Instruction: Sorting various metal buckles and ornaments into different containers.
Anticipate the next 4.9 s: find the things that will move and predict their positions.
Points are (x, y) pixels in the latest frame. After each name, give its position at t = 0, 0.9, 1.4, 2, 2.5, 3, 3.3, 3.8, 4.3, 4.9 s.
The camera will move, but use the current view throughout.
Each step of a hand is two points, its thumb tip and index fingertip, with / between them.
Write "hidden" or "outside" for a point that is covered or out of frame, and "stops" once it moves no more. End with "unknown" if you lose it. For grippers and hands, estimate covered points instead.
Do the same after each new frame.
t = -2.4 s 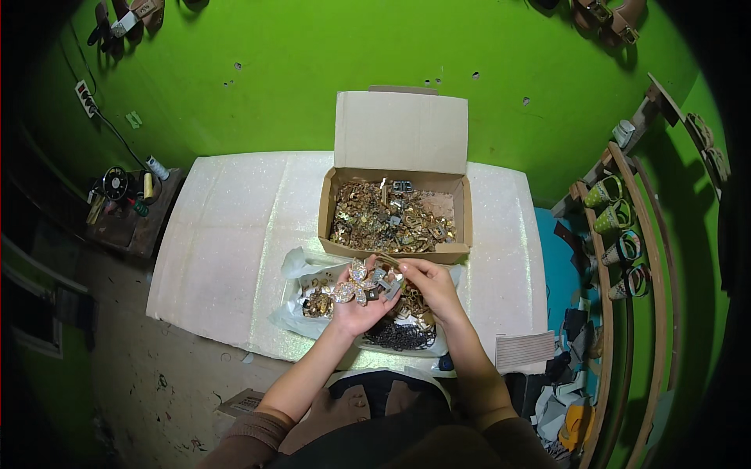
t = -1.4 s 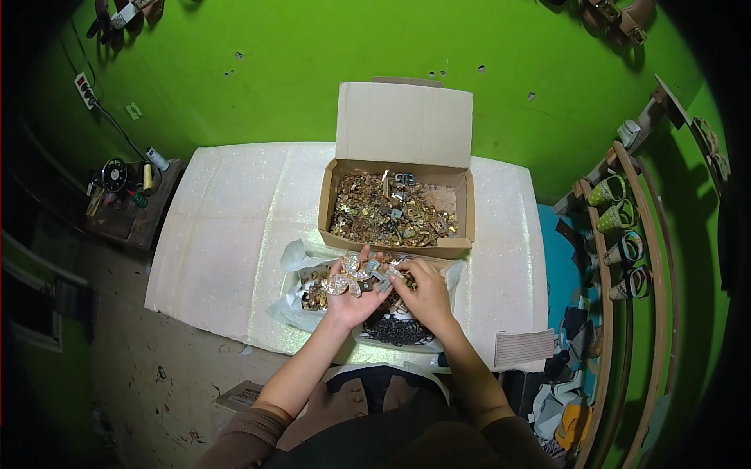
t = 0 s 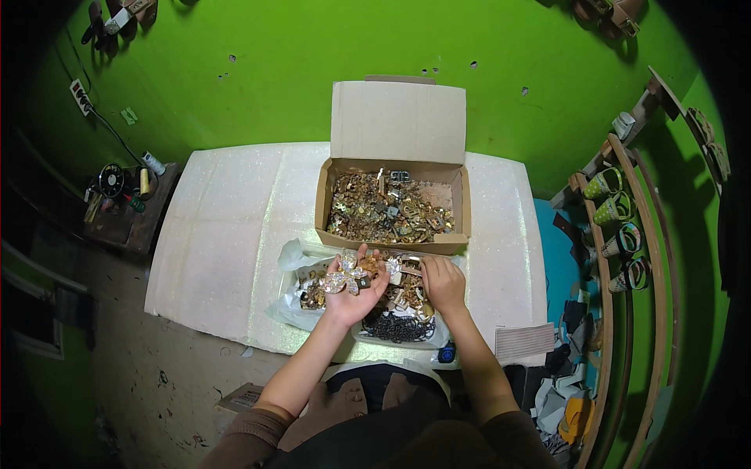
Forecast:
rhinestone petal ornament: (345, 273) (346, 277) (355, 284) (396, 272) (427, 267) hidden hidden hidden hidden hidden
orange-brown ornament scrap: (370, 265) (371, 269) (367, 265) (363, 260) (373, 259) (376, 254) (377, 254) (382, 267) (397, 264) (402, 260)
dark ribbed metal buckle: hidden hidden hidden (357, 276) (366, 275) (367, 272) (367, 274) (373, 282) stops
shiny rectangular buckle: hidden hidden hidden (350, 268) (359, 267) (360, 263) (361, 264) (367, 273) stops
left hand: (340, 256)/(363, 247) (344, 259)/(366, 250) (356, 260)/(380, 252) (346, 255)/(362, 242) (354, 253)/(369, 242) (357, 247)/(372, 235) (357, 250)/(373, 237) (363, 256)/(385, 244) stops
right hand: (426, 265)/(427, 262) (415, 275)/(416, 267) (361, 300)/(362, 267) (399, 286)/(411, 270) (418, 283)/(426, 278) (418, 285)/(423, 273) (421, 287)/(425, 274) (399, 272)/(408, 256) (397, 264)/(400, 257) (410, 257)/(406, 253)

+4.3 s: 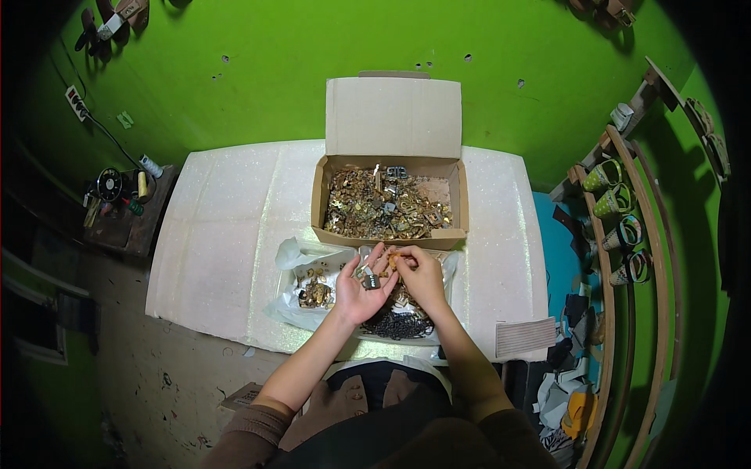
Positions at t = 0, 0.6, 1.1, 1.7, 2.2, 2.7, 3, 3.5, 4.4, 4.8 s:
orange-brown ornament scrap: (395, 260) (401, 256) (403, 260) (389, 279) (337, 281) (295, 283) (286, 283) (281, 277) stops
dark ribbed metal buckle: (371, 281) (371, 280) (371, 281) (368, 292) (326, 299) (283, 299) (277, 296) (268, 292) (277, 292) (276, 292)
left hand: (361, 255)/(384, 244) (361, 254)/(383, 244) (363, 255)/(384, 246) (372, 271)/(380, 270) (324, 280)/(330, 277) (280, 280)/(286, 278) unknown
right hand: (396, 260)/(398, 253) (408, 253)/(404, 249) (412, 255)/(404, 253) (394, 268)/(388, 270) (353, 285)/(348, 279) (311, 290)/(309, 285) (303, 292)/(303, 286) (303, 286)/(302, 281) (284, 282)/(288, 273) (286, 286)/(289, 278)

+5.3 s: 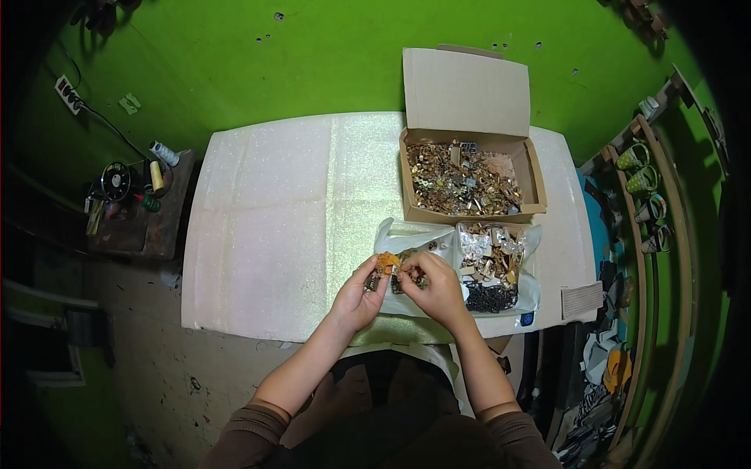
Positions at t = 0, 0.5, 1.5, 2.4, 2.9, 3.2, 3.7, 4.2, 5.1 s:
orange-brown ornament scrap: (387, 261) (386, 261) (391, 258) (401, 279) (387, 270) (376, 241) (344, 251) stops
dark ribbed metal buckle: (371, 281) (369, 280) (376, 282) (382, 290) (370, 287) (344, 288) (363, 294) (459, 291) hidden
shiny rectangular buckle: hidden hidden hidden hidden hidden hidden (351, 290) (444, 289) (398, 310)
left hand: (373, 259)/(377, 257) (371, 259)/(377, 257) (375, 259)/(380, 257) (387, 270)/(394, 269) (374, 266)/(380, 264) (341, 266)/(348, 266) (346, 274)/(366, 262) (438, 271)/(458, 256) (389, 296)/(404, 272)
right hand: (405, 275)/(409, 269) (413, 276)/(420, 270) (399, 277)/(403, 271) (397, 262)/(395, 269) (402, 261)/(400, 254) (384, 246)/(384, 241) (405, 257)/(398, 250) (461, 301)/(462, 279) (448, 267)/(443, 267)

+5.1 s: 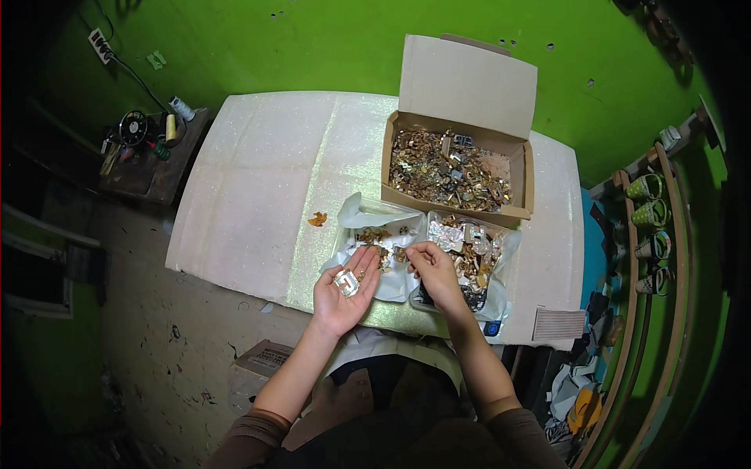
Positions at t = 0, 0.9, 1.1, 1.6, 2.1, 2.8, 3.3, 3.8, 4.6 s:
shiny rectangular buckle: (346, 283) (324, 266) (325, 263) (374, 270) (463, 262) (442, 225) (437, 222) hidden hidden
left hand: (342, 267)/(362, 248) (326, 255)/(353, 239) (324, 248)/(349, 231) (361, 247)/(389, 235) (420, 247)/(441, 246) (399, 225)/(423, 214) (460, 265)/(453, 233) (456, 261)/(451, 229) (453, 218)/(449, 196)
right hand: (408, 252)/(406, 252) (399, 251)/(402, 247) (395, 255)/(396, 246) (379, 289)/(384, 271) (472, 264)/(461, 264) (448, 226)/(444, 219) (484, 249)/(479, 234) (470, 255)/(473, 231) (471, 233)/(472, 204)

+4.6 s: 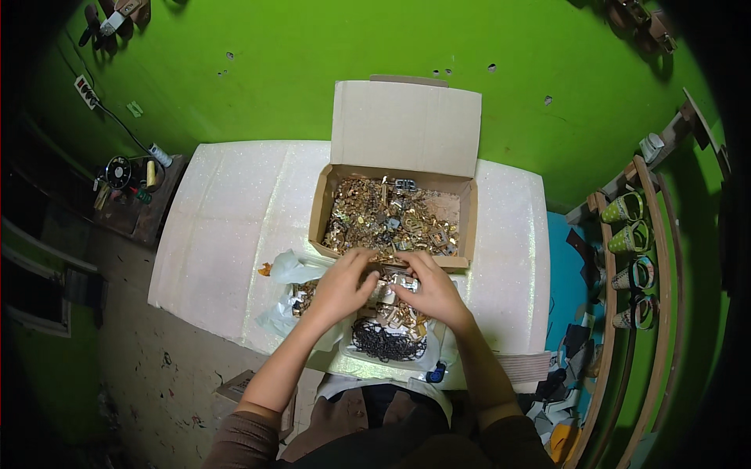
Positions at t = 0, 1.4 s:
left hand: (374, 274)/(373, 252) (336, 200)/(340, 191)
right hand: (396, 288)/(400, 257) (376, 259)/(350, 230)

